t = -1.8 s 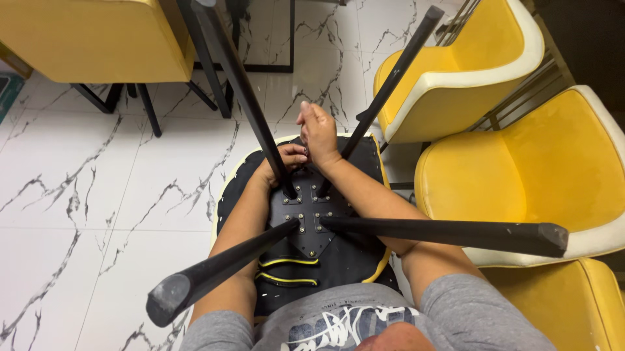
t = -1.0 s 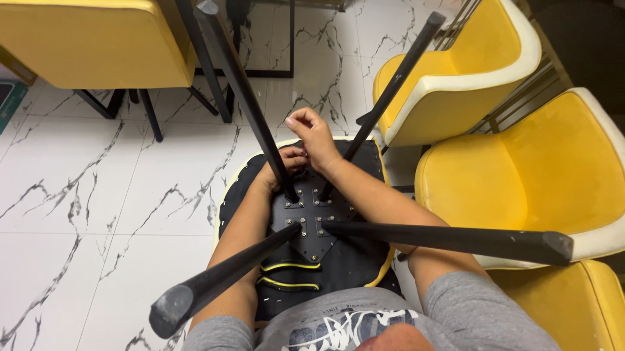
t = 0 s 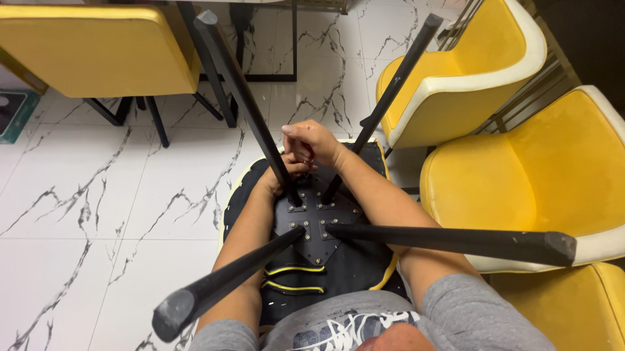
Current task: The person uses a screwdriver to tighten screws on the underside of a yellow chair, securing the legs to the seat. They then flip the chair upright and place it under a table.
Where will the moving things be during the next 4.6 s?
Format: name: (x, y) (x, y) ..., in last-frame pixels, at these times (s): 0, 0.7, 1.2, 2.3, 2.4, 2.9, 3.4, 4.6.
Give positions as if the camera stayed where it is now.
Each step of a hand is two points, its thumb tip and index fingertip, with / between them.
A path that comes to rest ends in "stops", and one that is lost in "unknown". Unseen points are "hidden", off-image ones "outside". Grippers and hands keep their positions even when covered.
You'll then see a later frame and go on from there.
red-handled screwdriver: (304, 154) (304, 157) (304, 148) (344, 138) (371, 126) outside hidden (316, 201)
yellow chair with black underside and legs: (313, 216) (314, 217) (314, 216) (311, 217) (312, 217) (317, 222) (316, 230) (311, 221)
left hand: (306, 167)/(310, 161) (306, 168)/(310, 161) (307, 165)/(307, 160) (260, 138)/(264, 132) (255, 147)/(260, 142) (236, 169)/(240, 164) (261, 206)/(264, 200) (266, 222)/(267, 215)
right hand: (286, 128)/(290, 149) (283, 140)/(298, 154) (297, 113)/(299, 134) (382, 84)/(372, 108) (444, 64)/(422, 97) (606, 162)/(564, 184) (284, 175)/(288, 192) (316, 199)/(314, 197)

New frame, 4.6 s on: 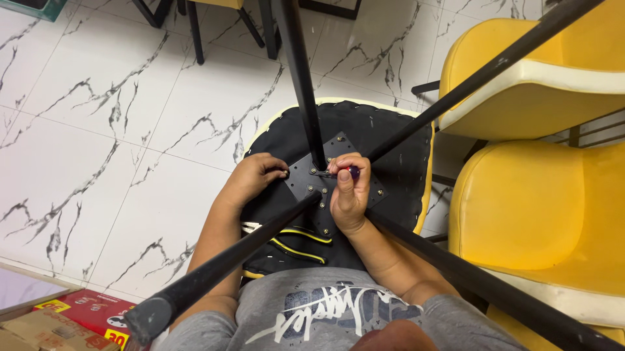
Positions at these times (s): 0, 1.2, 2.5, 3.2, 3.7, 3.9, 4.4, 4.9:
red-handled screwdriver: (341, 173) (337, 174) (327, 166) (318, 162) (313, 161) (306, 161) (302, 150) (301, 149)
right hand: (342, 172)/(340, 167) (337, 176)/(335, 170) (333, 160)/(330, 159) (326, 152)/(322, 150) (322, 149)/(317, 149) (308, 152)/(304, 152) (297, 140)/(293, 141) (296, 142)/(292, 143)

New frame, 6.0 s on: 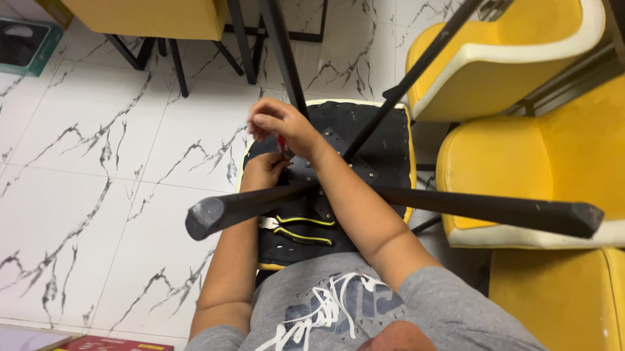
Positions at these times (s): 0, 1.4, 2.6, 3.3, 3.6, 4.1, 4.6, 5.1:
right hand: (259, 122)/(256, 125) (247, 127)/(252, 144) (259, 118)/(261, 132) (266, 106)/(262, 120) (262, 113)/(266, 132) (266, 113)/(275, 133) (259, 119)/(262, 133) (268, 118)/(271, 136)

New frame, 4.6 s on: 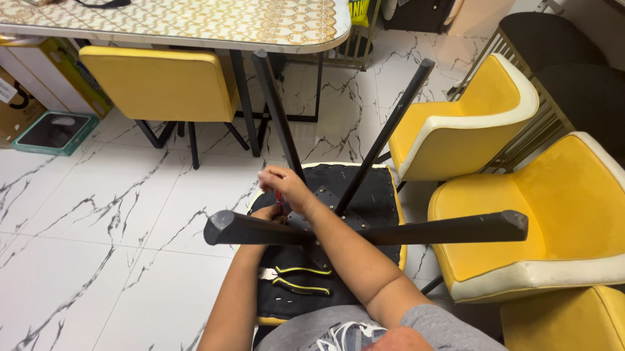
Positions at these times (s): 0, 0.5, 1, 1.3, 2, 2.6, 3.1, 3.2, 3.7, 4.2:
red-handled screwdriver: (279, 197) (283, 196) (284, 205) (281, 195) (283, 192) (283, 185) (281, 196) (282, 193) (280, 200) (281, 199)
right hand: (262, 172)/(265, 184) (270, 172)/(272, 186) (259, 186)/(262, 198) (266, 174)/(262, 184) (268, 167)/(267, 179) (263, 174)/(264, 174) (258, 173)/(256, 180) (263, 168)/(260, 172) (257, 180)/(257, 192) (264, 171)/(261, 178)

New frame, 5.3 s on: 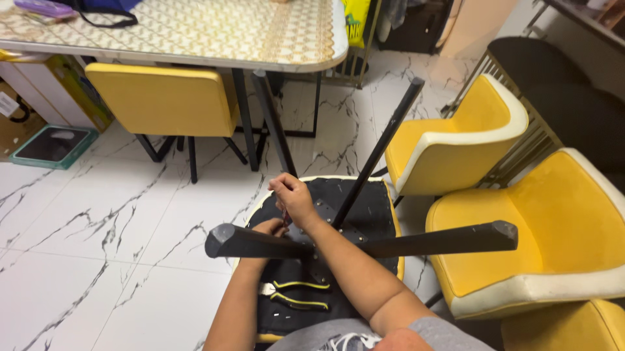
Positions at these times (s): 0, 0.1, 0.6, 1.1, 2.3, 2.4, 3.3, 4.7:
right hand: (272, 181)/(271, 188) (272, 184)/(273, 192) (283, 184)/(280, 198) (277, 184)/(273, 193) (283, 181)/(278, 195) (277, 185)/(275, 194) (280, 188)/(277, 205) (278, 184)/(276, 199)

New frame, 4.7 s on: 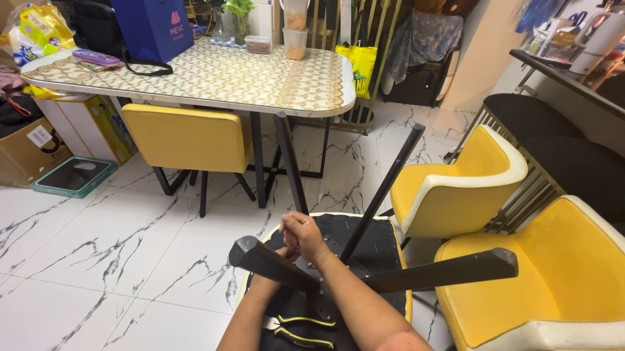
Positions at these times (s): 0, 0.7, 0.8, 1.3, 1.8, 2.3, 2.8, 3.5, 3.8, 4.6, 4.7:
right hand: (287, 215)/(285, 230) (285, 210)/(284, 222) (289, 207)/(286, 219) (289, 210)/(290, 224) (297, 233)/(293, 221) (292, 230)/(298, 217) (291, 234)/(292, 221) (293, 232)/(293, 222) (294, 236)/(287, 221) (298, 234)/(294, 228) (294, 230)/(295, 226)

